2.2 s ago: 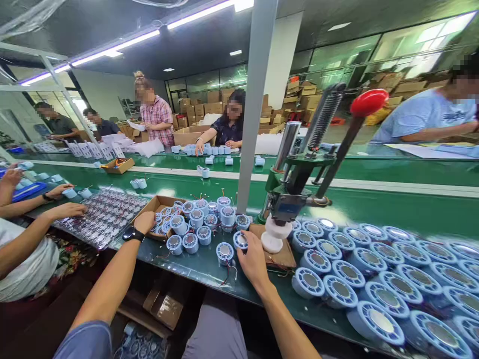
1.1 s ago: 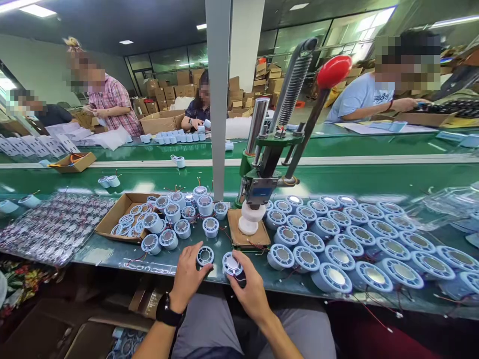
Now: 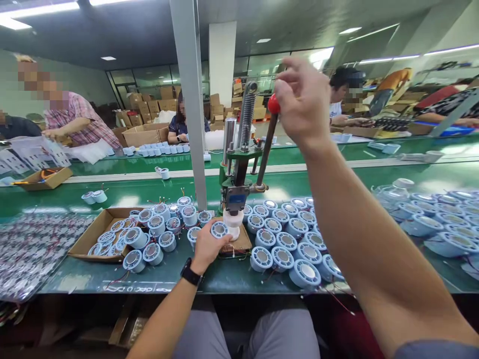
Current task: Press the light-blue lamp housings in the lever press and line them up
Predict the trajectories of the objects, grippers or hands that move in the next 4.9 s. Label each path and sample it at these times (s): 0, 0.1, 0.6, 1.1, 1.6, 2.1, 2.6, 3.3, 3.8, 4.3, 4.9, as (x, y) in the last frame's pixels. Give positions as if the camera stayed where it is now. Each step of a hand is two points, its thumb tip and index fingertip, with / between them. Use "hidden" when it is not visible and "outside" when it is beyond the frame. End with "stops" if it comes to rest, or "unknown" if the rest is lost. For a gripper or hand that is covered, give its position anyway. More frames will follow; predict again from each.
press lever with red knob: (268, 142) (265, 150) (297, 207) (272, 153) (270, 138) stops
light-blue lamp housing: (219, 231) (225, 227) (232, 226) (232, 230) (187, 252) stops
light-blue lamp housing: (189, 214) (189, 214) (189, 214) (189, 214) (189, 214) (191, 216) (234, 278) (244, 280) (241, 280) (222, 273) (220, 271)
light-blue slotted ring cover: (219, 229) (225, 226) (212, 234) (199, 241) (186, 249) stops
light-blue slotted ring cover: hidden hidden hidden hidden hidden hidden hidden (213, 266) (213, 268) (223, 269) (220, 268)
left hand: (230, 237)/(222, 223) (237, 230)/(229, 217) (239, 237)/(227, 213) (239, 243)/(227, 219) (190, 263)/(179, 242) (97, 235)/(94, 237) unknown
right hand: (276, 91)/(275, 86) (276, 80)/(260, 96) (313, 181)/(301, 162) (283, 103)/(267, 101) (187, 226)/(186, 213) (186, 223)/(189, 210) (244, 294)/(224, 277) (237, 283)/(241, 263) (241, 286)/(243, 265) (224, 281)/(225, 256) (233, 275)/(223, 248)

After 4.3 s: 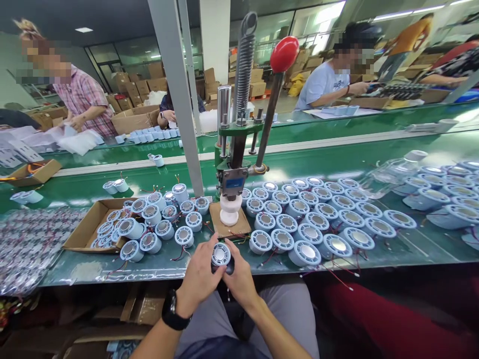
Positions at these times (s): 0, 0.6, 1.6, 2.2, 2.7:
press lever with red knob: (272, 107) (272, 107) (286, 212) (261, 121) (265, 111)
light-blue lamp housing: (221, 257) (218, 257) (229, 209) (223, 225) (211, 250)
light-blue slotted ring cover: (221, 254) (218, 255) (221, 235) (224, 223) (212, 249)
left hand: (219, 265)/(219, 236) (220, 265)/(217, 242) (236, 221)/(229, 197) (228, 234)/(221, 210) (194, 230)/(200, 219)
right hand: (223, 266)/(223, 242) (231, 260)/(220, 235) (337, 287)/(305, 267) (268, 56)/(261, 54) (216, 267)/(211, 244)

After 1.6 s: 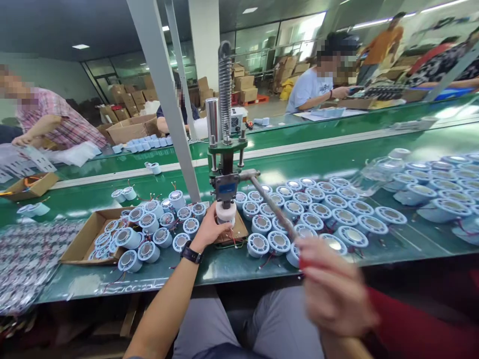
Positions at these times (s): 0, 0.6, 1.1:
press lever with red knob: (278, 214) (250, 128) (254, 119)
light-blue lamp housing: (225, 213) (220, 231) (209, 257)
light-blue slotted ring cover: (218, 240) (220, 227) (209, 255)
left hand: (232, 225)/(225, 201) (225, 239)/(217, 215) (191, 236)/(197, 225)
right hand: (320, 285)/(292, 267) (247, 74)/(243, 71) (215, 272)/(208, 250)

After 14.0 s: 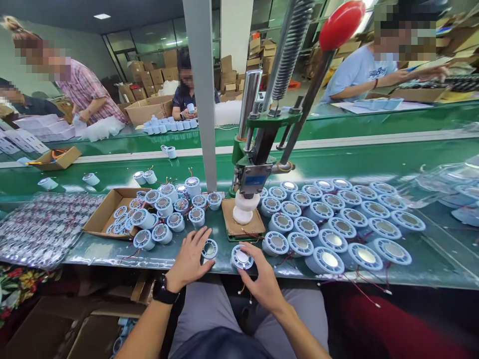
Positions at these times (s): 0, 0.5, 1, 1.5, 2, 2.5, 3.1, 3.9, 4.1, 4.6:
press lever with red knob: (311, 95) (311, 95) (311, 95) (295, 109) (290, 121) (335, 163) (298, 106) (306, 100) stops
light-blue lamp housing: (242, 258) (225, 249) (224, 247) (220, 239) (234, 206) (241, 204) (240, 209) (254, 235) hidden hidden
light-blue lamp housing: (197, 216) (197, 216) (197, 216) (197, 216) (197, 216) (197, 216) (197, 216) (204, 224) (202, 228) (202, 228)
light-blue slotted ring cover: (209, 248) (224, 246) (224, 245) (221, 237) (233, 204) hidden hidden (255, 233) hidden hidden
left hand: (209, 258)/(210, 230) (226, 255)/(221, 227) (227, 253)/(219, 230) (227, 249)/(219, 230) (243, 213)/(237, 197) (250, 218)/(241, 195) (243, 221)/(236, 199) (202, 239)/(205, 224) (116, 213)/(120, 208) (110, 206)/(109, 206)
right hand: (243, 266)/(240, 249) (229, 257)/(229, 234) (232, 258)/(225, 236) outside outside/(299, 26) (395, 154)/(346, 156) (300, 119)/(317, 72) (247, 241)/(260, 223) unknown

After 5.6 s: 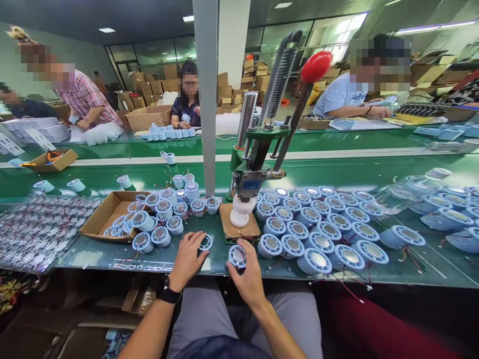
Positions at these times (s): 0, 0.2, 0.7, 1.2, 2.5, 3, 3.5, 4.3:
light-blue lamp housing: (238, 257) (228, 255) (226, 253) (220, 225) (240, 218) (244, 217) (442, 271) hidden
light-blue slotted ring cover: (204, 242) (218, 248) (227, 251) (220, 223) hidden hidden (443, 267) hidden
light-blue slotted ring cover: hidden hidden hidden hidden hidden hidden (149, 241) (204, 245)
left hand: (204, 251)/(206, 234) (217, 255)/(218, 233) (225, 262)/(227, 237) (226, 234)/(221, 215) (216, 243)/(219, 229) (119, 210)/(116, 215) (148, 240)/(152, 231) (205, 252)/(209, 239)
right hand: (231, 262)/(234, 244) (224, 259)/(228, 238) (224, 260)/(232, 232) (287, 162)/(287, 130) (277, 154)/(286, 128) (232, 215)/(253, 203) (410, 255)/(439, 257) (192, 202)/(189, 186)

